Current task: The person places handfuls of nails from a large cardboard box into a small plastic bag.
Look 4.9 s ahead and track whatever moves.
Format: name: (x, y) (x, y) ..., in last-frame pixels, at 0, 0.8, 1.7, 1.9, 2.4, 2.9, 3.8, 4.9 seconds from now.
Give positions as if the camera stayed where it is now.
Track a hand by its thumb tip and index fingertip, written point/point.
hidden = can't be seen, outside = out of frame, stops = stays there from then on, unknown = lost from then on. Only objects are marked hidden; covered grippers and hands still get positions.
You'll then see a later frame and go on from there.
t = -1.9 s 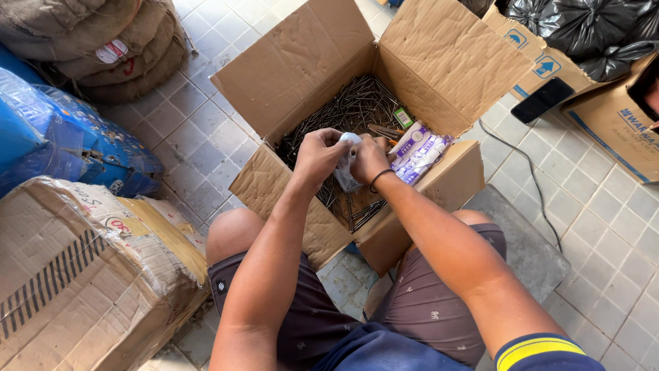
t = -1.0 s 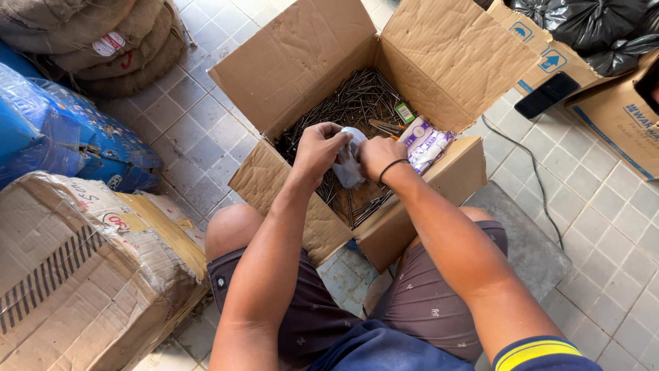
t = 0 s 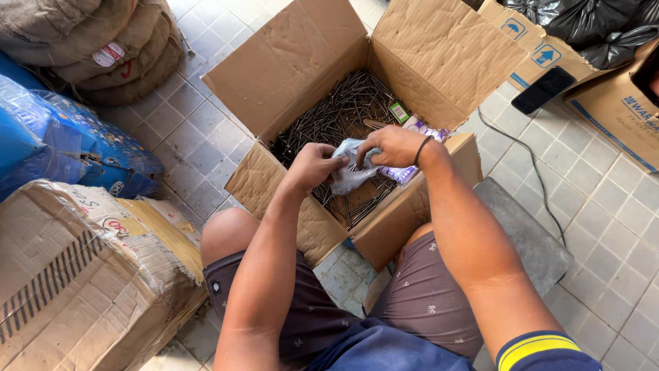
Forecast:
small translucent plastic bag: (351, 167) (341, 153) (330, 157) (332, 157) (332, 158) (333, 158) (341, 155) (332, 142)
handful of metal nails: hidden hidden hidden hidden (363, 115) (374, 141) hidden (371, 111)
left hand: (347, 161)/(344, 162) (329, 145)/(324, 150) (327, 139)/(324, 144) (329, 140)/(327, 144) (326, 142)/(325, 142) (326, 141)/(326, 142) (328, 143)/(326, 147) (321, 110)/(300, 105)
right hand: (368, 157)/(354, 158) (368, 154)/(360, 151) (379, 129)/(373, 132) (373, 110)/(377, 116) (369, 112)/(367, 126) (373, 143)/(379, 146) (361, 147)/(368, 150) (363, 112)/(365, 115)

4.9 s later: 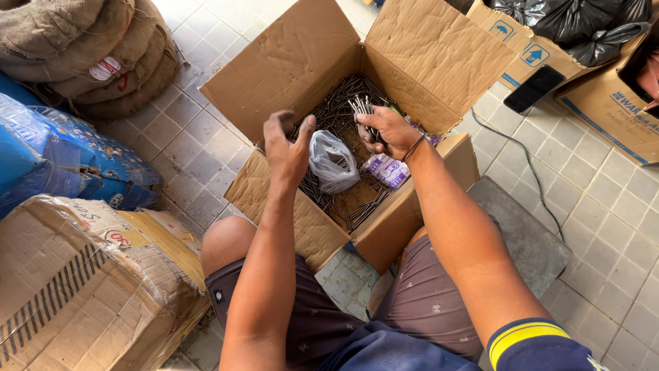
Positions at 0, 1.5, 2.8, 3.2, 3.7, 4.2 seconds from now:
handful of metal nails: (366, 115) (377, 112) (351, 123) (364, 113) (357, 137) (354, 131)
left hand: (316, 117)/(295, 112) (338, 117)/(366, 124) (311, 118)/(337, 117) (364, 116)/(360, 106) (359, 128)/(356, 129) (355, 126)/(351, 129)
right hand: (357, 116)/(359, 119) (411, 81)/(371, 112) (351, 107)/(349, 104) (363, 122)/(358, 106) (350, 156)/(341, 102) (352, 148)/(338, 125)

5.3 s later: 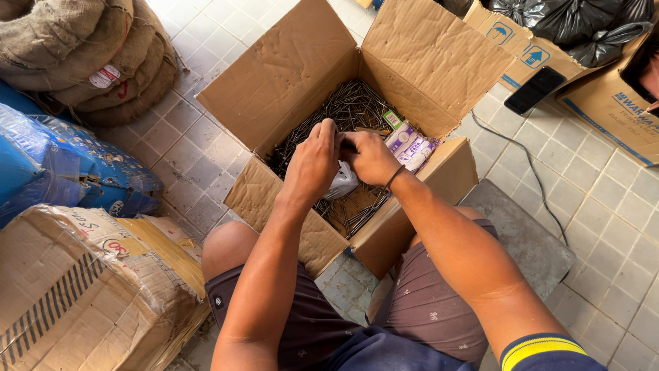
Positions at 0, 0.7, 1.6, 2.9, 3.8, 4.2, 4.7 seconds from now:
small translucent plastic bag: (341, 178) (325, 173) (324, 177) (338, 167) (338, 178) (338, 183) (336, 184)
handful of metal nails: (344, 143) (321, 145) (329, 169) (340, 171) (341, 181) (340, 188) (339, 188)
left hand: (342, 137)/(334, 138) (315, 163)/(314, 170) (318, 166)/(313, 166) (330, 157)/(330, 161) (333, 177)/(322, 170) (326, 186)/(322, 174) (321, 185)/(317, 173)
right hand: (332, 148)/(334, 154) (316, 154)/(316, 158) (328, 170)/(318, 166) (339, 156)/(335, 160) (339, 155)/(338, 139) (343, 153)/(345, 146) (339, 151)/(344, 160)

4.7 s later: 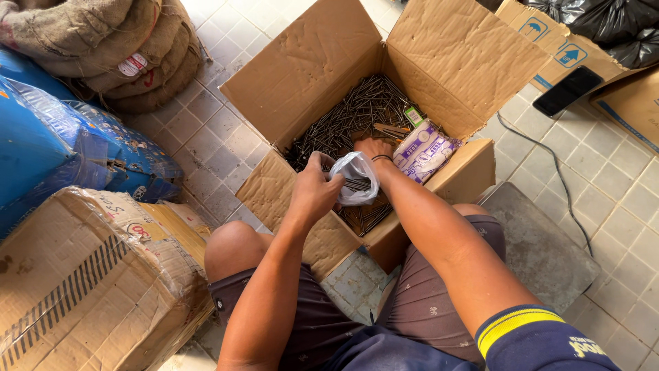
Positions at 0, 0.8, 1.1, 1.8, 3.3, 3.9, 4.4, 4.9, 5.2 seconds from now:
handful of metal nails: hidden (364, 140) (364, 122) (348, 131) (352, 125) (352, 136) (348, 141) (364, 141) (361, 144)
left hand: (338, 179)/(335, 167) (340, 166)/(330, 155) (322, 126)/(316, 137) (327, 87)/(358, 88) (346, 107)/(357, 110) (342, 113)/(349, 120) (345, 120)/(335, 130) (359, 132)/(348, 136) (358, 126)/(343, 133)
right hand: (358, 146)/(361, 154) (372, 147)/(372, 150) (370, 128)/(374, 136) (345, 141)/(341, 142) (338, 138)/(339, 142) (346, 142)/(342, 147) (344, 145)/(347, 153) (347, 156)/(355, 153) (343, 155)/(355, 155)

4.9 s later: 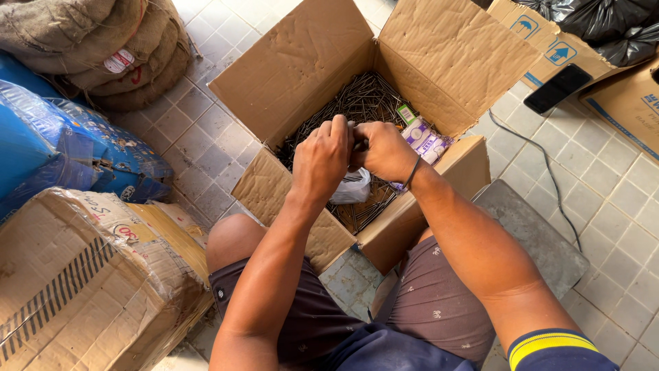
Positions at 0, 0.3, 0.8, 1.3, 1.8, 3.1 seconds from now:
handful of metal nails: (356, 141) (354, 144) (355, 144) (343, 166) (341, 169) hidden
left hand: (352, 132)/(341, 137) (351, 127)/(335, 134) (338, 150)/(315, 154) (330, 158)/(328, 157) (340, 163)/(338, 159) (345, 168)/(340, 157)
right hand: (340, 157)/(347, 154) (336, 156)/(348, 156) (343, 154)/(347, 147) (339, 175)/(334, 163) (355, 180)/(358, 182) (363, 186)/(359, 181)

